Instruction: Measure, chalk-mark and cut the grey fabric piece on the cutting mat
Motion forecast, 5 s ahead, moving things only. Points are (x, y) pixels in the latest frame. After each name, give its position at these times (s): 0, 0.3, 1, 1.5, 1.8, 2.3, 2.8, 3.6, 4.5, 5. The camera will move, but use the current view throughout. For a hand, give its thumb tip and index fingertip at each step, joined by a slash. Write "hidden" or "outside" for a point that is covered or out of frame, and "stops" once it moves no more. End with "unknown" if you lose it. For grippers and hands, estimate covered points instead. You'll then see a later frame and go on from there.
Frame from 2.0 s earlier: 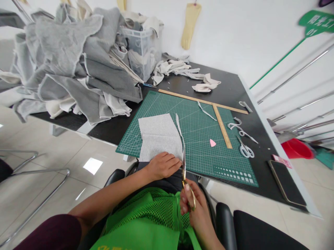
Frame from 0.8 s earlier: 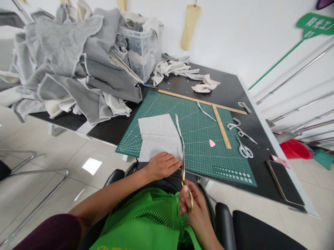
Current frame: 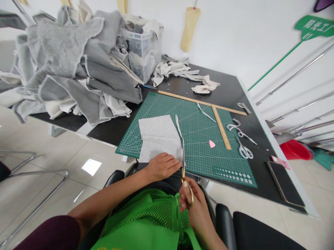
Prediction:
gold-handled scissors: (184, 176) (184, 178) (184, 178) (183, 179) (183, 178) (184, 175) (184, 176) (183, 177) (185, 178) (192, 167)
right hand: (185, 182)/(181, 181) (185, 184)/(181, 181) (185, 184)/(181, 182) (181, 185)/(178, 182) (182, 184)/(180, 182) (184, 179)/(181, 179) (183, 182)/(181, 179) (181, 183)/(179, 180) (186, 183)/(182, 181) (193, 174)/(188, 173)

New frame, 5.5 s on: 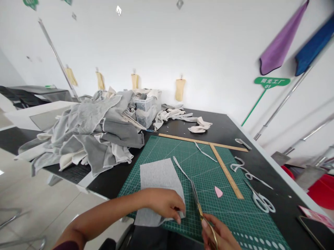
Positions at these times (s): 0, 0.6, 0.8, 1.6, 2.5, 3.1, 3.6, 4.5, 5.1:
grey fabric piece: (160, 185) (162, 180) (163, 176) (168, 175) (172, 172) (172, 173) (172, 174) (177, 171) (178, 169)
gold-handled scissors: (201, 212) (194, 172) (194, 165) (196, 151) (192, 151) stops
long thin grey fabric strip: (184, 173) (180, 154) (181, 150) (186, 141) (180, 143) stops
left hand: (182, 227)/(176, 218) (187, 168)/(181, 171) (182, 160)/(178, 164) (182, 150)/(179, 155) (176, 149)/(175, 151) (175, 149)/(176, 151) (176, 149)/(177, 152) (176, 155)/(174, 155) (177, 154)/(176, 154)
right hand: (202, 217)/(198, 217) (192, 175)/(194, 178) (190, 166)/(193, 169) (195, 152)/(199, 157) (198, 158)/(196, 157) (200, 160)/(195, 159) (199, 159)/(195, 160) (191, 163)/(193, 166) (188, 160)/(190, 161)

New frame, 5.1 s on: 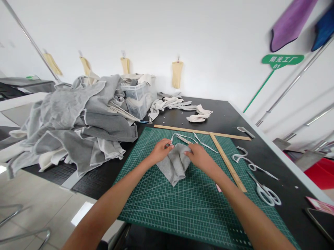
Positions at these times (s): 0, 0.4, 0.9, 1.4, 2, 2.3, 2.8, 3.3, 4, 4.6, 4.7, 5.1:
grey fabric piece: (174, 164) (175, 158) (194, 168) (197, 166) (187, 155) (184, 153) (182, 150) (181, 149) (180, 151) (176, 158) (174, 163) (182, 164)
left hand: (174, 147)/(172, 147) (176, 144)/(172, 148) (180, 156)/(179, 158) (183, 157)/(180, 159) (176, 143)/(174, 145) (172, 143)/(170, 143) (169, 138)/(167, 141) (168, 137)/(166, 138) (167, 136)/(162, 129) (173, 142)/(171, 141) (177, 146)/(175, 146) (180, 152)/(180, 139)
right hand: (185, 153)/(188, 154) (185, 144)/(190, 148) (198, 149)/(202, 153) (194, 149)/(201, 153) (199, 143)/(203, 148) (197, 144)/(200, 148) (196, 141)/(199, 143) (194, 139)/(196, 140) (193, 139)/(196, 135) (187, 150)/(187, 144) (179, 156)/(180, 145) (186, 148)/(185, 151)

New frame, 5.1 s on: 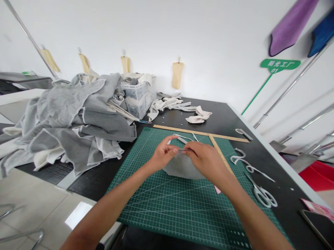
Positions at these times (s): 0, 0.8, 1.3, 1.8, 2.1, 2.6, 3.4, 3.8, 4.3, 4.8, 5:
grey fabric piece: (182, 165) (192, 147) (186, 143) (176, 166) (174, 167) stops
left hand: (180, 153)/(180, 140) (172, 141)/(169, 142) (168, 138)/(166, 139) (164, 151)/(161, 153) (164, 148)/(163, 142) (175, 164)/(181, 156) (177, 164)/(181, 152) (170, 155)/(171, 152) (170, 155)/(173, 151) (177, 156)/(177, 156) (177, 154)/(171, 158)
right hand: (186, 150)/(185, 152) (209, 133)/(209, 135) (206, 134)/(206, 135) (189, 152)/(193, 155) (188, 154)/(189, 153) (176, 175)/(176, 171) (186, 176)/(192, 181) (187, 154)/(185, 152) (187, 154)/(186, 154) (179, 153)/(178, 156) (177, 152)/(177, 151)

